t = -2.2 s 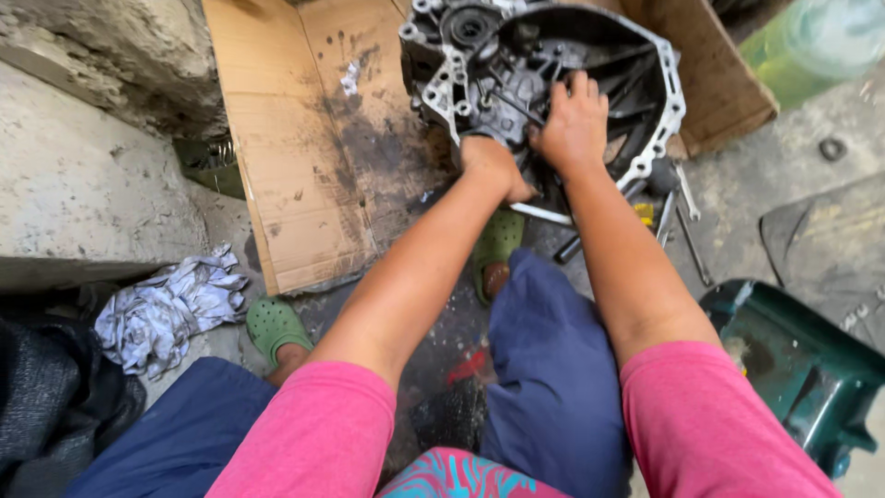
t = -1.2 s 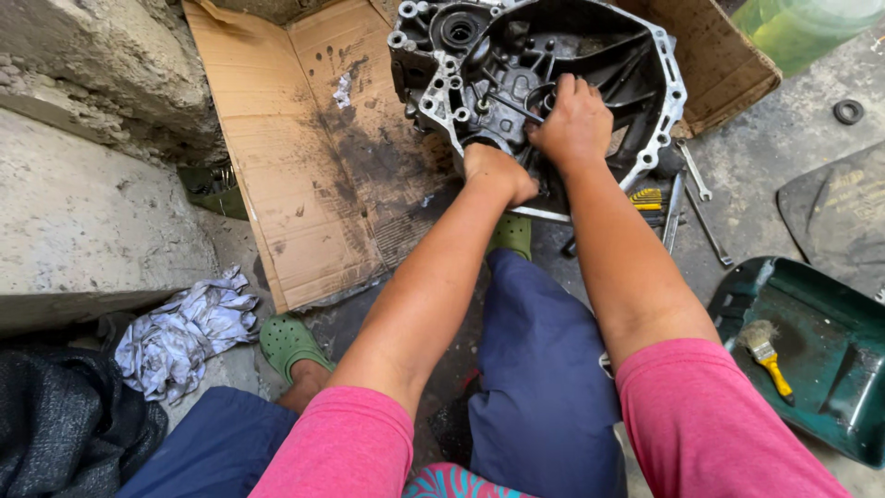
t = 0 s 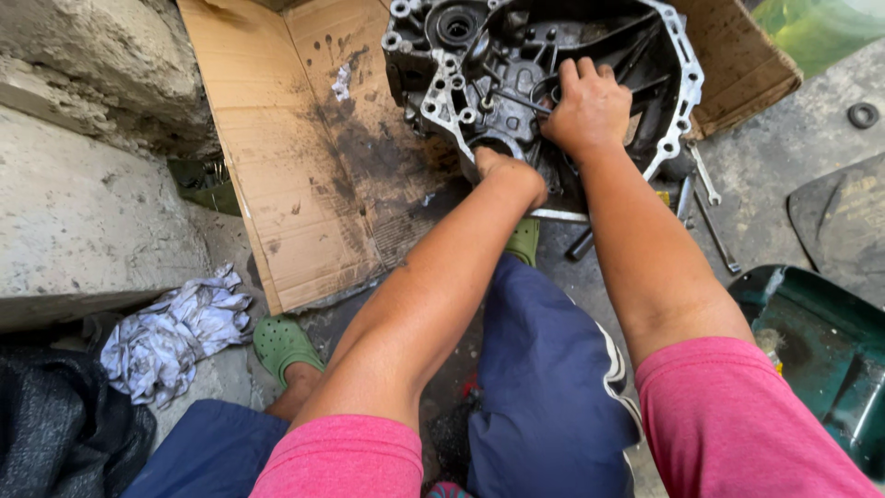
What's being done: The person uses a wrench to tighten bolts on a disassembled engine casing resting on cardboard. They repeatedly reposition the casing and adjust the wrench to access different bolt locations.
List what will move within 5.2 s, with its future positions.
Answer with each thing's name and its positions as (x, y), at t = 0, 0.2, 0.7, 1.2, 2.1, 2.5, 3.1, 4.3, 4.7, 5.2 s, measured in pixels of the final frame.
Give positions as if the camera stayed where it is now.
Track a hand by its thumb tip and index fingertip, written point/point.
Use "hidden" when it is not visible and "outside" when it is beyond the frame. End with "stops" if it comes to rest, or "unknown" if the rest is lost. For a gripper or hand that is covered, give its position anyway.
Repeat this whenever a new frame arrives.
aluminum engine casing: (545, 83) (546, 86) (548, 87) (544, 89) (550, 89) (552, 87) (552, 87) (559, 92) stops
L-shaped hex wrench: (526, 102) (525, 102) (534, 102) (525, 94) (543, 89) (531, 107) (529, 111) (528, 130) (523, 120) (529, 122)
left hand: (531, 199)/(524, 187) (530, 202)/(523, 193) (549, 199)/(534, 188) (551, 199)/(538, 193) (565, 190)/(543, 190) (576, 185)/(553, 194) (572, 186)/(556, 196) (454, 82)/(419, 88) (488, 87)/(444, 105) (492, 90)/(447, 107)
right hand: (551, 114)/(567, 76) (550, 113)/(567, 76) (551, 100)/(567, 70) (541, 106)/(547, 68) (546, 102)/(563, 106) (539, 116)/(554, 120) (528, 123)/(543, 122) (529, 144)/(538, 135) (523, 138)/(535, 135) (528, 137)/(537, 128)

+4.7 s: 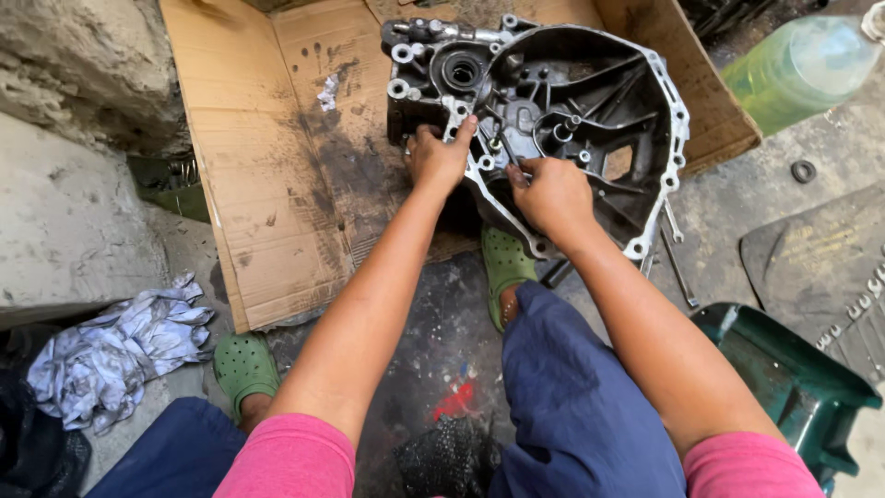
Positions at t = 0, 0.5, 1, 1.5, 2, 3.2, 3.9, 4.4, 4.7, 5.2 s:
L-shaped hex wrench: (510, 154) (516, 157) (518, 154) (518, 161) (515, 159) (516, 141) (509, 137) (533, 173) (559, 173) (543, 168)
left hand: (478, 117)/(432, 128) (482, 121)/(435, 130) (482, 122)/(433, 127) (482, 133)/(437, 141) (478, 131)/(432, 137) (487, 131)/(442, 140) (487, 134)/(440, 140) (481, 135)/(437, 140) (500, 155)/(460, 166) (495, 162)/(456, 171)
right hand: (510, 171)/(521, 168) (514, 171)/(524, 162) (517, 169)/(527, 164) (526, 166)/(529, 177) (520, 162)/(521, 174) (526, 170)/(514, 136) (519, 175)/(515, 140) (546, 205)/(560, 195) (579, 197)/(590, 187) (549, 167)/(556, 185)

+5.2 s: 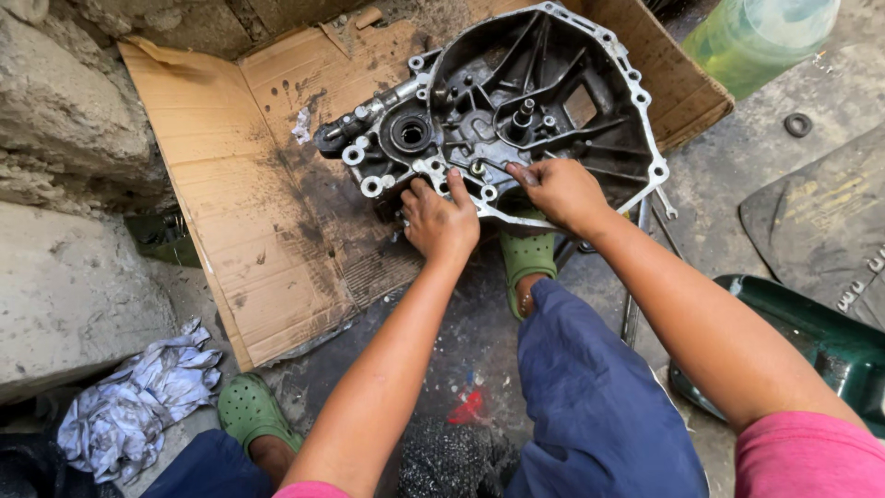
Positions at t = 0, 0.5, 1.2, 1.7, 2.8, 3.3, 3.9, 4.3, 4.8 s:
aluminum engine casing: (503, 122) (515, 142) (515, 142) (515, 142) (515, 142) (521, 133) (501, 119) stops
L-shaped hex wrench: (507, 170) (501, 173) (493, 193) (496, 192) (498, 195) (503, 184) (512, 169) (516, 165) (519, 166)
left hand: (457, 172)/(424, 186) (460, 175)/(450, 151) (459, 186)/(449, 182) (461, 182)/(451, 181) (455, 183)/(448, 182) (522, 243)/(516, 229) (562, 246)/(539, 229) (550, 213)/(546, 220) (555, 216)/(552, 224)
right hand: (510, 169)/(524, 185) (507, 174)/(532, 188) (498, 202)/(512, 188) (506, 201)/(519, 190) (509, 206)/(520, 196) (519, 205)/(526, 182) (537, 183)/(539, 170) (538, 179)/(543, 162) (541, 180)/(548, 165)

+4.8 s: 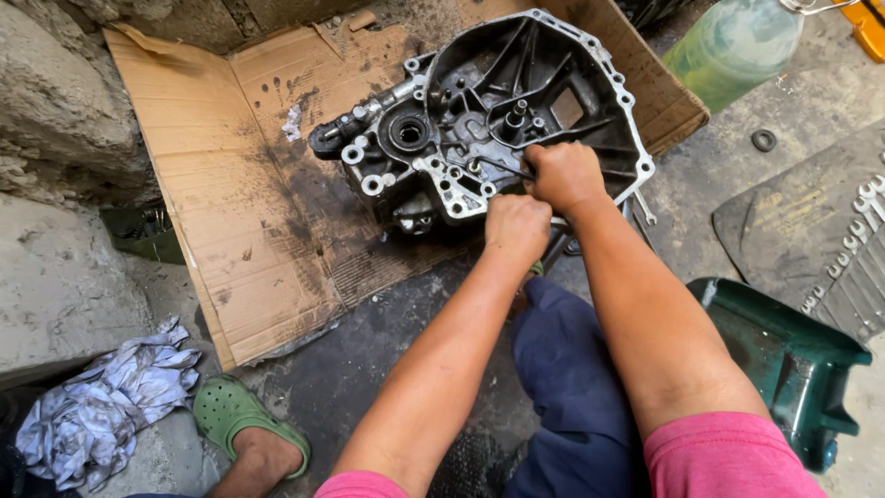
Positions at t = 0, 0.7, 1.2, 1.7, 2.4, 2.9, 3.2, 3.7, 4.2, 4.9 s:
aluminum engine casing: (491, 122) (490, 125) (487, 130) (482, 120) (484, 127) (484, 134) (485, 139) (501, 161) (482, 135) (492, 139)
L-shaped hex wrench: (506, 167) (507, 171) (511, 169) (512, 159) (519, 161) (527, 165) (536, 164) (536, 167) (525, 163) (546, 178)
left hand: (540, 215)/(537, 223) (547, 221)/(545, 229) (561, 216)/(560, 223) (578, 213)/(565, 200) (574, 196)/(576, 201) (589, 201)/(593, 206) (599, 198)/(605, 202) (613, 202)/(617, 207) (593, 195)/(594, 201) (567, 220)/(564, 227)
right hand: (527, 181)/(534, 167) (529, 182)/(536, 168) (534, 174)/(538, 159) (530, 167)/(538, 139) (532, 161)/(543, 135) (545, 163)/(552, 144) (556, 161)/(563, 145) (558, 157)/(566, 145) (551, 161)/(559, 140) (567, 190)/(586, 182)

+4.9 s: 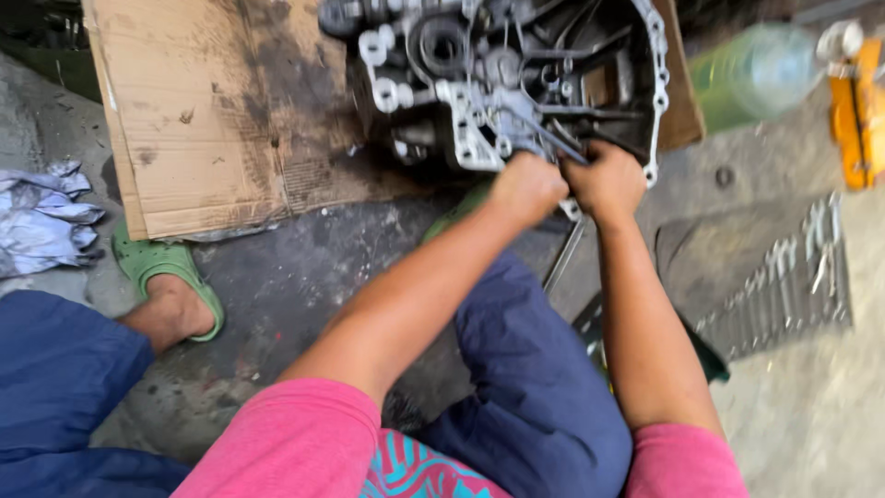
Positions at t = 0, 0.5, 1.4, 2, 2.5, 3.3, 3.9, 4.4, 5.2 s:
aluminum engine casing: (505, 77) (527, 61) (536, 67) (526, 76) (526, 68) (515, 63) (502, 66) (504, 50) (506, 59)
L-shaped hex wrench: (548, 138) (517, 107) (505, 104) (516, 109) (522, 106) (527, 113) (527, 111) (520, 107) (541, 115)
left hand: (551, 189)/(545, 194) (515, 177)/(507, 177) (533, 231)/(513, 184) (564, 223)/(537, 184) (564, 213)/(534, 189) (581, 218)/(551, 192) (590, 195)/(562, 176) (585, 204)/(544, 182) (582, 203)/(540, 180)
right hand: (563, 158)/(584, 156) (531, 138)/(543, 137) (528, 128)/(533, 127) (541, 134)/(544, 124) (545, 132)/(552, 121) (553, 131)/(564, 126) (554, 120)/(561, 111) (540, 129)/(551, 111) (638, 90)/(651, 99)

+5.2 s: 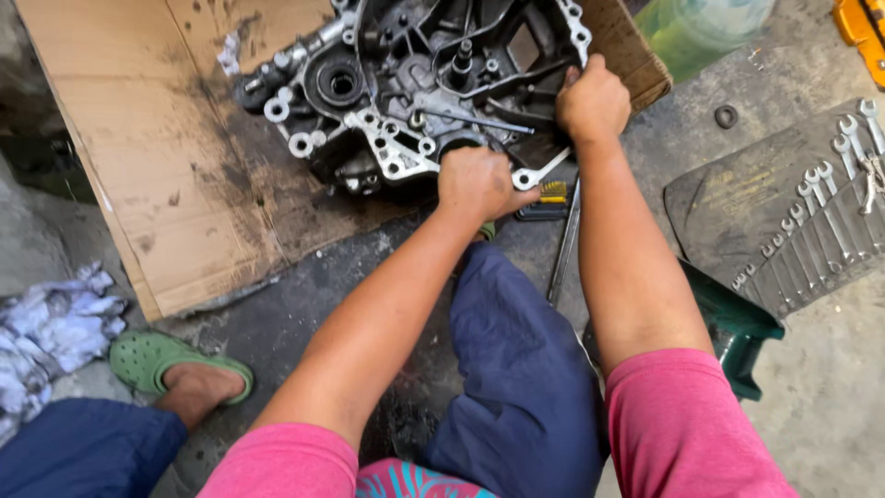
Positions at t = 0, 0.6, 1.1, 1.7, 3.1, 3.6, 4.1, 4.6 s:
aluminum engine casing: (431, 77) (443, 69) (440, 64) (439, 78) hidden (456, 88) (448, 98) (433, 79)
L-shaped hex wrench: (477, 120) (474, 119) (455, 112) (451, 119) (454, 132) (459, 121) (470, 122) (428, 111)
left hand: (541, 193)/(496, 181) (566, 140)/(552, 117) (553, 123)/(537, 115) (538, 113)/(532, 117) (545, 126)/(539, 130) (547, 116)/(540, 123) (565, 108)/(555, 112) (509, 134)/(494, 91)
right hand: (571, 68)/(590, 72) (580, 81)/(595, 91) (571, 77)/(586, 91) (568, 86)/(585, 100) unknown

